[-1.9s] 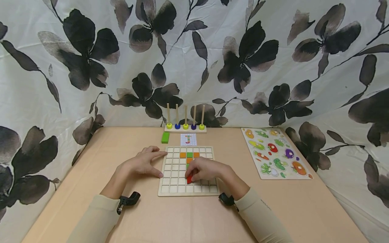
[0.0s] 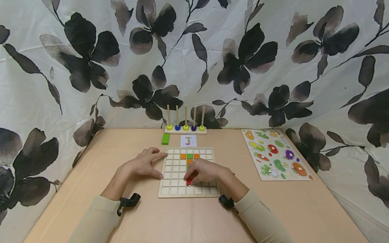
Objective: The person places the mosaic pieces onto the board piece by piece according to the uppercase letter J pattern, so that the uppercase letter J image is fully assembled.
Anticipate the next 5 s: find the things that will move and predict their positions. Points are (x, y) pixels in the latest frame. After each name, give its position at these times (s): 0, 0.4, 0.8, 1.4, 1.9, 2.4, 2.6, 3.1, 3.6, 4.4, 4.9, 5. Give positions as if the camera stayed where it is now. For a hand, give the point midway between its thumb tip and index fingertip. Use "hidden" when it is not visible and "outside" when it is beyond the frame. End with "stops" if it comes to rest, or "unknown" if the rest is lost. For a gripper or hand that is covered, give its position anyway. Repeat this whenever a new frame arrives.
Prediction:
right hand: (186, 183) (187, 173) (194, 165) (207, 157) (215, 155) (221, 161) (224, 167) (227, 175) (228, 177) (229, 176) (226, 173) (225, 171)

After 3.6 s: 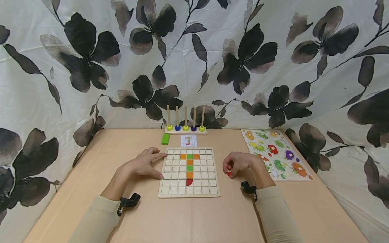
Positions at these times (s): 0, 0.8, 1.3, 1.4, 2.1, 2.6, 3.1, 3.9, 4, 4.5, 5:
red quarter-circle mosaic piece: (229, 174) (230, 175) (228, 172) (227, 172) (218, 164) (213, 164) (206, 164) (193, 167) (191, 168) (184, 173) (182, 176)
right hand: (228, 177) (229, 176) (226, 173) (225, 171) (216, 165) (209, 165) (203, 165) (191, 168) (189, 169) (183, 173) (182, 178)

